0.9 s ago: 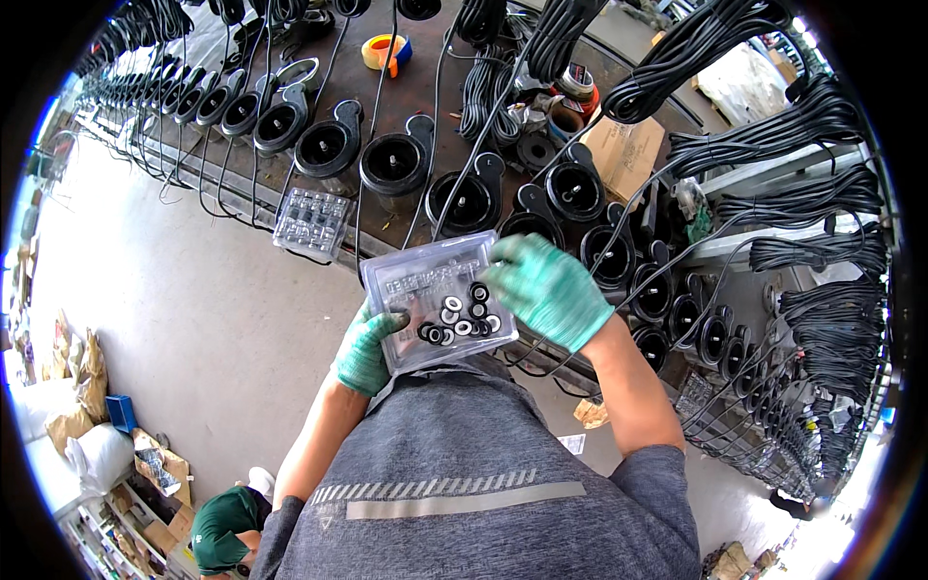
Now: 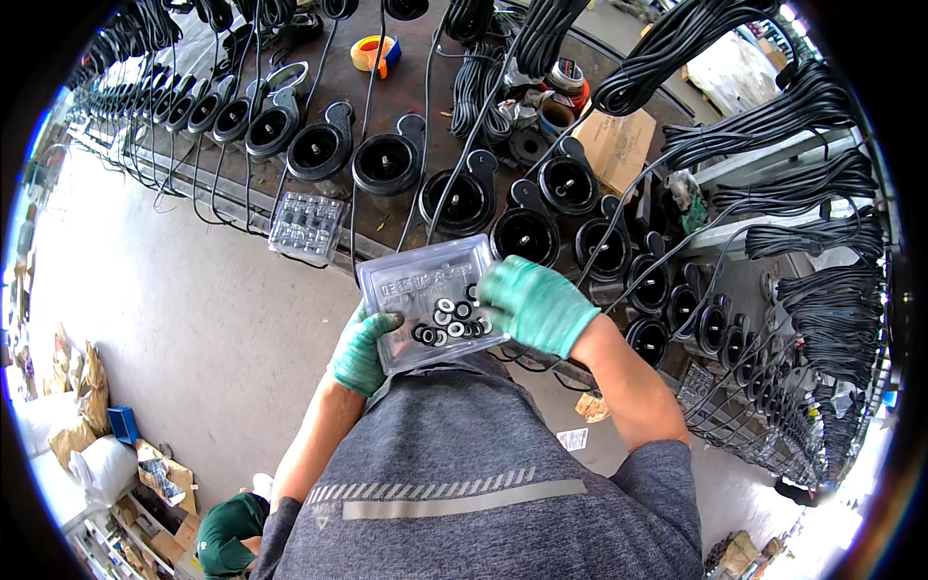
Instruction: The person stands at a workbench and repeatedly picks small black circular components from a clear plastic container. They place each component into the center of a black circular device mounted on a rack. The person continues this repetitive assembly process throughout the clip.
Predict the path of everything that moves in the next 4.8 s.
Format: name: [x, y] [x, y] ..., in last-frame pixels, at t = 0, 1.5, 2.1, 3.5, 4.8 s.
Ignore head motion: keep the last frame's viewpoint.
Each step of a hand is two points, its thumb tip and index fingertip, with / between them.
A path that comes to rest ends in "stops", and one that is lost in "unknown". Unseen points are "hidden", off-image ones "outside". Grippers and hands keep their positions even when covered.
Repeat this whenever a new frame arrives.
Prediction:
clear plastic container: [434, 302] [404, 302] [378, 295] [304, 268] [248, 229]
small black and white ring: [474, 293] [521, 241] hidden hidden hidden
small black and white ring: hidden [449, 302] [474, 190] hidden hidden
left hand: [398, 322]/[404, 285] [375, 322]/[380, 287] [344, 316]/[351, 283] [272, 287]/[286, 258] [220, 245]/[236, 222]
right hand: [492, 303]/[487, 289] [456, 299]/[449, 280] [477, 196]/[479, 185] [404, 160]/[408, 151] [327, 144]/[332, 139]

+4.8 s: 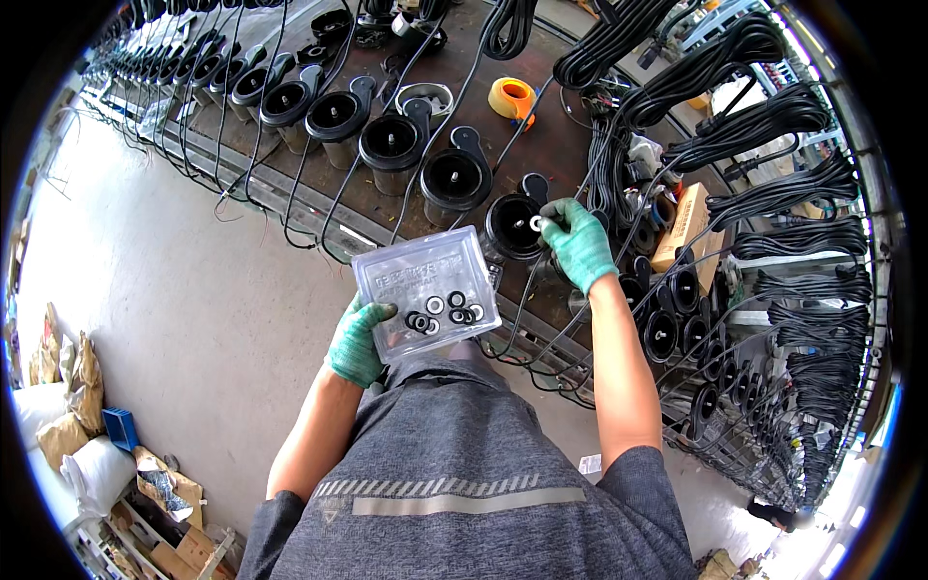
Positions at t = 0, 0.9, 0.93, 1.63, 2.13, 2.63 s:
clear plastic container: [426, 294] [410, 287] [408, 285] [364, 281] [343, 259] [344, 232]
small black and white ring: [538, 223] [509, 227] [509, 227] [509, 227] hidden hidden
small black and white ring: hidden [456, 305] [454, 303] [406, 289] [440, 199] [455, 183]
left hand: [390, 309]/[398, 279] [377, 305]/[383, 273] [375, 304]/[382, 273] [330, 299]/[342, 264] [308, 275]/[323, 248] [308, 250]/[316, 227]
right hand: [534, 224]/[535, 218] [475, 285]/[469, 267] [466, 299]/[460, 279] [408, 303]/[416, 285] [445, 204]/[446, 191] [463, 194]/[455, 182]

